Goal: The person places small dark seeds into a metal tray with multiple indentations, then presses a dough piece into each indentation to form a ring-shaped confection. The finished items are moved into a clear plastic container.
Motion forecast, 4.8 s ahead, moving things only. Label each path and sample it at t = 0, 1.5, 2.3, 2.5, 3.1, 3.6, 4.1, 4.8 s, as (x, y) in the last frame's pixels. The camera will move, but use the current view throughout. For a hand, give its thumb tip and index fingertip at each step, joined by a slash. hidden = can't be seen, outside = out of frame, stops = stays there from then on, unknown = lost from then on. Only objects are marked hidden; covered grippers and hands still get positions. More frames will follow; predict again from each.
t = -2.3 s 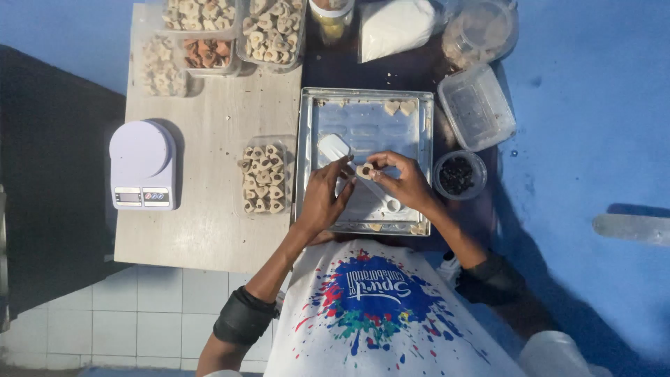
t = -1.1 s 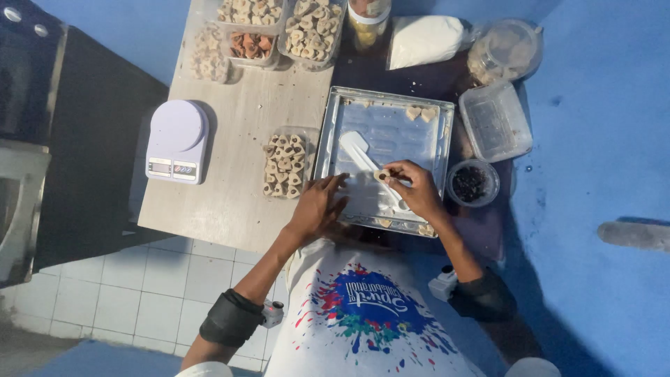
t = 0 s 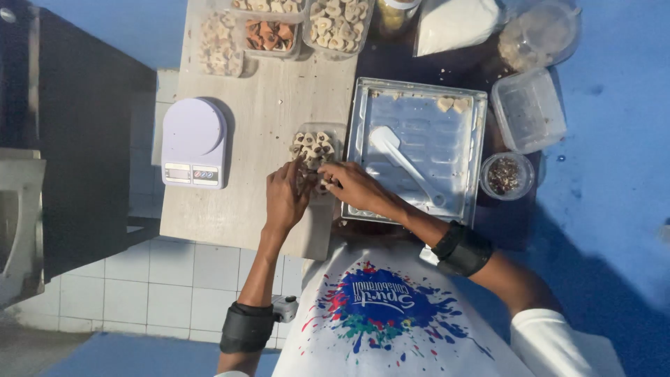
white plastic spatula with measuring spoon: (405, 164) (410, 162) (406, 164) (427, 151) (438, 142) (433, 143) (429, 198) (445, 141)
plain beige heart cookie: (445, 104) (445, 104) (445, 104) (445, 104) (445, 104) (432, 109) (415, 149) (415, 149)
left hand: (311, 183)/(301, 157) (347, 196)/(351, 169) (359, 200)/(362, 177) (361, 200)/(365, 177) (360, 207)/(363, 190) (364, 206)/(368, 189) stops
right hand: (325, 187)/(320, 174) (390, 192)/(388, 174) (405, 189)/(409, 158) (428, 178)/(429, 151) (433, 168)/(439, 140) (434, 173)/(437, 141) (442, 215)/(437, 188) (440, 184)/(447, 158)

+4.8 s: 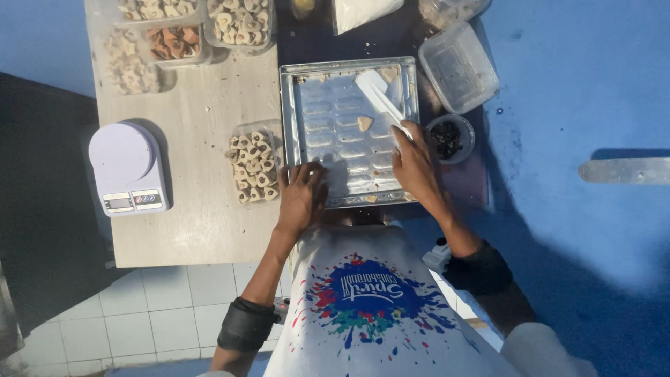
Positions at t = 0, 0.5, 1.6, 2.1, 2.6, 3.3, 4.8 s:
plain beige heart cookie: (364, 124) (364, 132) (370, 147) (368, 147) (363, 164) (366, 174) (360, 175)
left hand: (324, 188)/(325, 172) (328, 194)/(329, 175) (332, 197)/(337, 187) (333, 193)/(335, 188) (315, 187)/(315, 167) (350, 179)/(351, 167) (346, 180)/(349, 168)
right hand: (397, 153)/(397, 126) (371, 145)/(361, 123) (367, 156)/(369, 140) (368, 157)/(367, 138) (372, 172)/(368, 156) (368, 182)/(364, 163) (355, 185)/(357, 167)

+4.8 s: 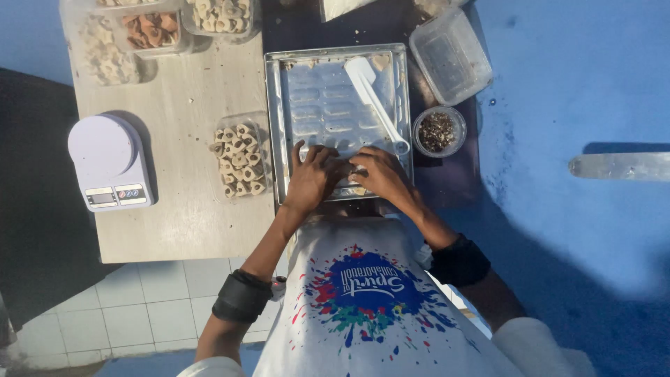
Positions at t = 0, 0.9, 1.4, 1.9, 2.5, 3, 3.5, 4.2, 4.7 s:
left hand: (341, 176)/(344, 163) (341, 178)/(342, 164) (343, 176)/(347, 165) (339, 177)/(342, 167) (341, 178)/(341, 171) (345, 180)/(349, 168) (339, 179)/(339, 171) (338, 174)/(342, 168) (349, 191)/(342, 160)
right hand: (351, 180)/(352, 162) (354, 178)/(351, 162) (357, 175)/(352, 165) (355, 176)/(352, 165) (358, 176)/(353, 167) (356, 177)/(352, 165) (358, 175)/(352, 165) (359, 172)/(354, 162) (379, 178)/(359, 163)

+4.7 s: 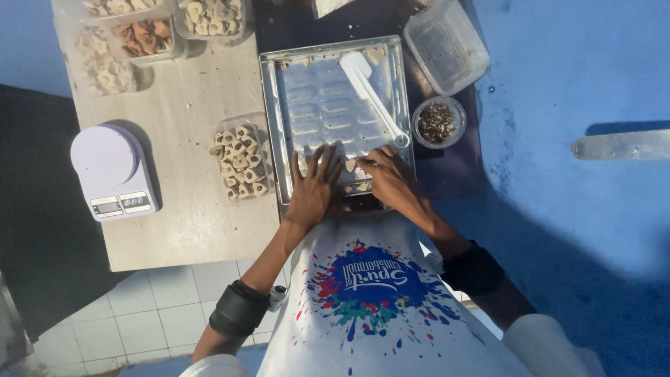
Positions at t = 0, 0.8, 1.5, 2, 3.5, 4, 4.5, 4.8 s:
right hand: (378, 174)/(358, 160) (383, 171)/(366, 153) (379, 173)/(359, 154) (376, 170)/(356, 153) (358, 167)/(355, 158) stops

